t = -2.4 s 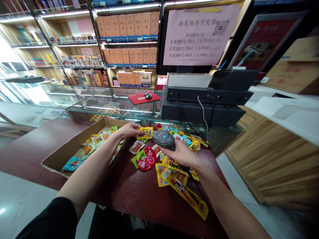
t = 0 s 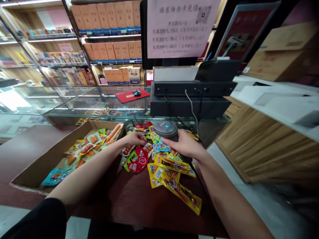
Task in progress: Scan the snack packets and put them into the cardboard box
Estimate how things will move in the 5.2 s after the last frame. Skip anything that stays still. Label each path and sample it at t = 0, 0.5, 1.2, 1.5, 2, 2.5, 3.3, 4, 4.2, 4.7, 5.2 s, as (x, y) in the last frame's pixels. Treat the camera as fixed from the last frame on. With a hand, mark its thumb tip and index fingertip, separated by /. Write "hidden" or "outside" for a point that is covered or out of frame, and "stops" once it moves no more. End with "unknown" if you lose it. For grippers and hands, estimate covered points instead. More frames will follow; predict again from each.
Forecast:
gray barcode scanner: (166, 129) (163, 131) (164, 131) (162, 132) (161, 134) (161, 134) (159, 135) (165, 131) (172, 127) (175, 126) (176, 126)
small yellow snack packet: hidden (150, 146) (143, 133) (142, 129) (144, 128) (144, 128) (108, 121) hidden hidden hidden hidden
left hand: (147, 144)/(146, 142) (152, 155)/(150, 144) (145, 134)/(143, 132) (145, 129)/(145, 126) (144, 127)/(144, 126) (145, 129)/(145, 127) (110, 123)/(110, 121) (137, 125)/(135, 125) (152, 127)/(150, 128) (162, 145)/(166, 134) (162, 148)/(161, 142)
right hand: (163, 140)/(164, 137) (162, 141)/(161, 134) (162, 141)/(161, 134) (160, 142)/(159, 138) (159, 143)/(158, 137) (159, 144)/(158, 137) (157, 146)/(157, 142) (163, 141)/(163, 137) (168, 137)/(168, 136) (173, 134)/(172, 132) (173, 135)/(172, 132)

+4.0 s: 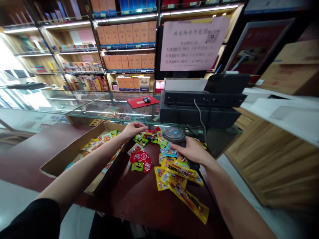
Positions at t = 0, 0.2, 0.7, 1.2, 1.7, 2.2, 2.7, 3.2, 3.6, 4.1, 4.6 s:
gray barcode scanner: (174, 136) (180, 132) (184, 132) (185, 132) (182, 133) (180, 134) (173, 138) (172, 138) (172, 138) (166, 141) (177, 138)
blue sausage snack packet: (168, 145) (168, 145) (168, 145) (169, 143) (163, 142) (156, 139) (155, 133) (156, 134) (155, 130) (102, 136) (95, 144)
left hand: (148, 128)/(146, 129) (162, 131)/(159, 132) (170, 150)/(174, 139) (169, 153)/(168, 147) (159, 146)/(162, 140) (158, 142)/(158, 143) (157, 134)/(155, 131) (157, 132)/(151, 130) (155, 128)/(149, 126) (100, 126)/(98, 125) (158, 140)/(156, 139)
right hand: (172, 144)/(172, 141) (177, 141)/(177, 141) (181, 139)/(181, 137) (181, 140)/(181, 137) (179, 141)/(181, 143) (177, 143)/(178, 142) (171, 146)/(170, 140) (169, 147)/(168, 140) (170, 146)/(169, 141) (163, 150)/(167, 150) (173, 147)/(174, 145)

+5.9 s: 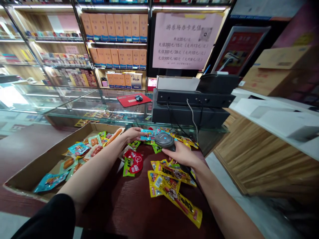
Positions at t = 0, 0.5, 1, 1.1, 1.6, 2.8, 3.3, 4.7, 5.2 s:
gray barcode scanner: (164, 141) (164, 141) (164, 141) (164, 142) (158, 144) (173, 136) (172, 138) (152, 144) (152, 144)
blue sausage snack packet: (148, 135) (147, 135) (147, 134) (145, 133) (92, 148) stops
green snack packet: hidden hidden hidden hidden hidden (160, 142) (157, 143) (137, 139) (137, 140)
left hand: (149, 134)/(144, 133) (148, 135)/(145, 133) (148, 133)/(143, 131) (144, 132)/(139, 130) (87, 132)/(86, 132) (159, 147)/(159, 136) (155, 147)/(153, 145) (139, 136)/(139, 133) (138, 136)/(137, 135)
right hand: (163, 151)/(164, 149) (162, 150)/(163, 148) (162, 150)/(164, 150) (161, 151)/(163, 150) (155, 154)/(160, 154) (170, 144)/(172, 146) (169, 145)/(170, 146) (151, 152)/(150, 145) (150, 153)/(149, 147)

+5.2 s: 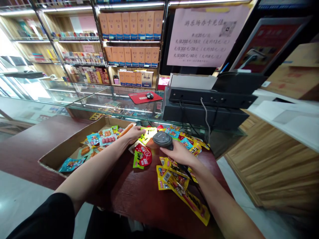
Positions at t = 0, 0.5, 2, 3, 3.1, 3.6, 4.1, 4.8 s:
gray barcode scanner: (162, 140) (166, 138) (190, 130) (160, 140) (160, 140) (160, 139) stops
green snack packet: (148, 135) (135, 124) hidden hidden hidden hidden hidden hidden
blue sausage snack packet: hidden hidden (170, 132) (138, 133) (139, 133) (140, 134) (141, 133) (99, 134)
left hand: (149, 132)/(148, 131) (135, 124)/(133, 123) (175, 137)/(169, 135) (138, 133)/(135, 130) (139, 133)/(135, 130) (141, 135)/(137, 131) (142, 134)/(137, 130) (99, 124)/(96, 126)
right hand: (161, 148)/(159, 143) (163, 147)/(166, 147) (186, 138)/(187, 141) (158, 149)/(155, 142) (157, 149)/(155, 142) (157, 149)/(155, 143) (158, 148)/(155, 140) (159, 148)/(158, 144)

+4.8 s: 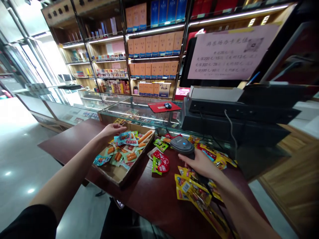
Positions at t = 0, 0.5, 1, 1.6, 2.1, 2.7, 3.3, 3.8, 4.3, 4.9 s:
gray barcode scanner: (182, 146) (194, 143) (187, 147) (187, 148) (188, 145) (188, 145) (187, 145) (184, 145) (197, 148) (195, 146)
blue sausage snack packet: (125, 137) (129, 145) stops
green snack packet: (161, 145) (161, 145) (165, 146) (166, 144) (168, 129) (169, 131) (144, 125) hidden hidden hidden
left hand: (127, 128)/(123, 130) (169, 143)/(165, 141) (164, 153)/(167, 146) (166, 146)/(164, 143) (165, 128)/(162, 126) (166, 130)/(163, 127) (142, 125)/(138, 123) (134, 126)/(133, 126) (164, 155)/(166, 152) (165, 169)/(170, 163)
right hand: (179, 155)/(179, 152) (189, 151)/(190, 151) (186, 156)/(185, 151) (185, 156)/(185, 154) (185, 153)/(183, 149) (185, 153)/(183, 147) (182, 153)/(184, 155) (179, 155)/(181, 158) (193, 157)/(195, 160) (191, 155)/(189, 150)

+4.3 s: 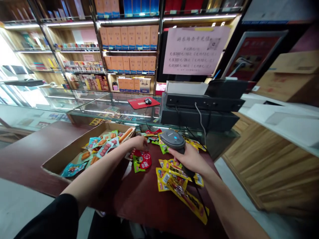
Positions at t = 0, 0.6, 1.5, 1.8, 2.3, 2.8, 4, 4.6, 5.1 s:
gray barcode scanner: (172, 140) (171, 139) (166, 140) (158, 135) (157, 138) (158, 137) (169, 134) (170, 134) (167, 136)
red rounded snack packet: (144, 160) (145, 163) (145, 129) (142, 126) (144, 129) (143, 128) hidden hidden hidden
green snack packet: (138, 165) (138, 165) (138, 165) (138, 165) (138, 165) (138, 165) (138, 165) (139, 164) (145, 148)
left hand: (145, 151)/(147, 147) (146, 164)/(151, 157) (144, 129)/(141, 128) (142, 128)/(139, 126) (141, 132)/(139, 129) (141, 130)/(139, 128) (146, 138)/(144, 135) (137, 165)/(142, 155) (146, 150)/(144, 145)
right hand: (169, 149)/(172, 152) (168, 147)/(166, 143) (162, 147)/(164, 148) (154, 144)/(157, 146) (154, 145)/(157, 147) (154, 144)/(157, 146) (163, 142)/(166, 144) (165, 143)/(168, 145) (163, 145)/(164, 145)

